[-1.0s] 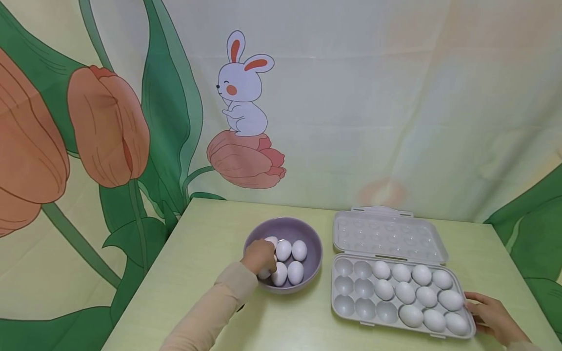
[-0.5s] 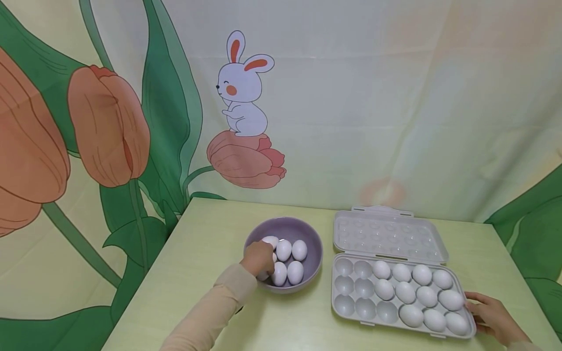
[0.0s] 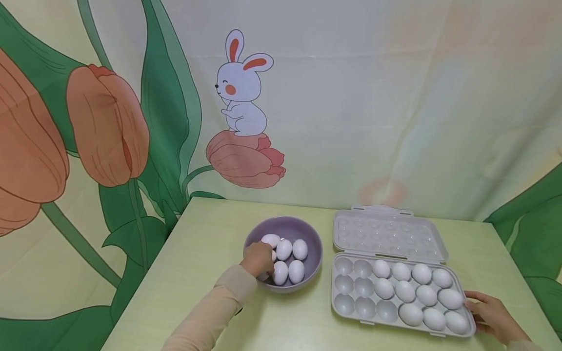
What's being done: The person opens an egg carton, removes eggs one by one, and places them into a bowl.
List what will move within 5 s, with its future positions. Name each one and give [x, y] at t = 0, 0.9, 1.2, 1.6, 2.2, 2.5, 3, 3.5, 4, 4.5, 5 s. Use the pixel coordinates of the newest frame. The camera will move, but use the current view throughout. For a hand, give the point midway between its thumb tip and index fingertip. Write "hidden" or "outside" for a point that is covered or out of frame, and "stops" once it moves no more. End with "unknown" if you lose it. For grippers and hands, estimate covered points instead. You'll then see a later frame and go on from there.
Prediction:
white egg: [384, 289] [384, 289] [384, 289] [384, 289] [384, 289] [384, 289] [385, 290] [386, 290] [374, 275] [328, 234] [305, 241]
left hand: [264, 257] [266, 256] [267, 255] [269, 252] [342, 256] [362, 272] [368, 274] [369, 274] [358, 264] [320, 229] [299, 234]

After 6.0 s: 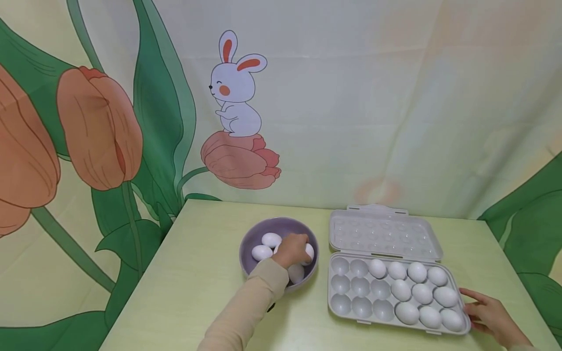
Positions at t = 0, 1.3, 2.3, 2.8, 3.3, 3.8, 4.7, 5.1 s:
white egg: [407, 313] [407, 313] [407, 313] [407, 313] [409, 314] [408, 313] [389, 258] [340, 229]
left hand: [299, 244] [298, 248] [362, 266] [385, 294] [391, 298] [389, 295] [373, 250] [329, 221]

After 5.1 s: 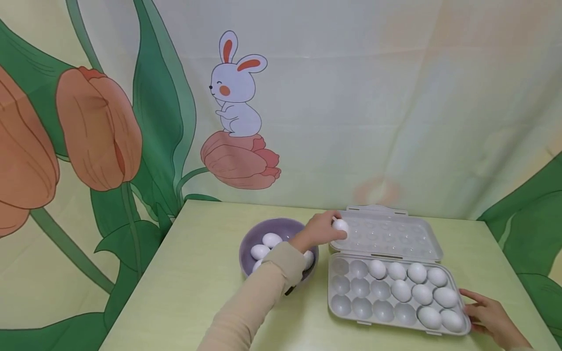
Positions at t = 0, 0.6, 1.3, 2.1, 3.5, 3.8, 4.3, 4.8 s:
white egg: [340, 229] [289, 227] [286, 231] stops
left hand: [329, 222] [284, 219] [281, 223] [281, 225] [280, 225] [282, 219] [329, 217] [361, 246]

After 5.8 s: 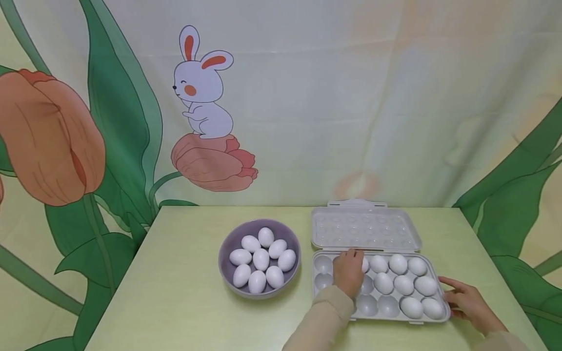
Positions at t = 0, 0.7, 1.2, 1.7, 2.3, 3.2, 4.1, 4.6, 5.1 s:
white egg: [361, 263] [350, 239] [300, 226] [280, 247] [284, 259] [287, 262] [286, 266] stops
left hand: [346, 252] [336, 233] [293, 219] [275, 238] [278, 250] [280, 254] [280, 257] [280, 259] [290, 247]

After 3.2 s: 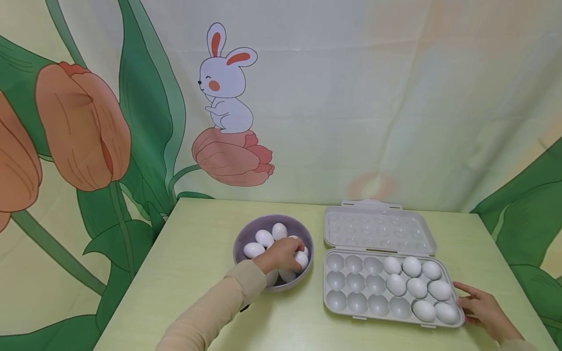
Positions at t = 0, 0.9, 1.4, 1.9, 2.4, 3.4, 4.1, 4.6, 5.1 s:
white egg: [396, 285] [396, 285] [396, 285] [396, 285] [396, 285] [396, 285] [397, 285] [395, 278] [375, 246]
left hand: [292, 250] [292, 254] [293, 256] [302, 245] [356, 254] [377, 270] [379, 271] [378, 266] [359, 241]

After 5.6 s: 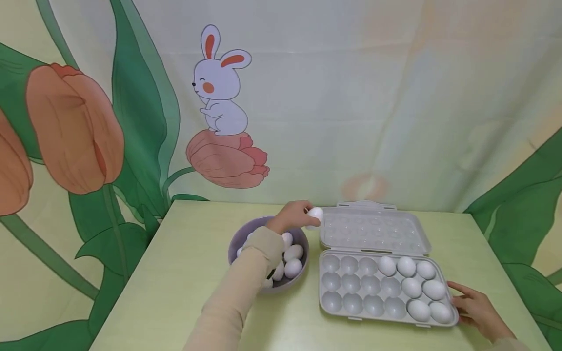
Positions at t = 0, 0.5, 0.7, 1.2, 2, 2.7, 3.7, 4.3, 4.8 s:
white egg: [315, 216] [282, 234] [280, 240] [280, 246] [280, 248] [278, 250] hidden [278, 251] [278, 251]
left hand: [307, 215] [276, 228] [274, 234] [274, 239] [274, 239] [272, 241] [298, 237] [310, 263] [309, 268]

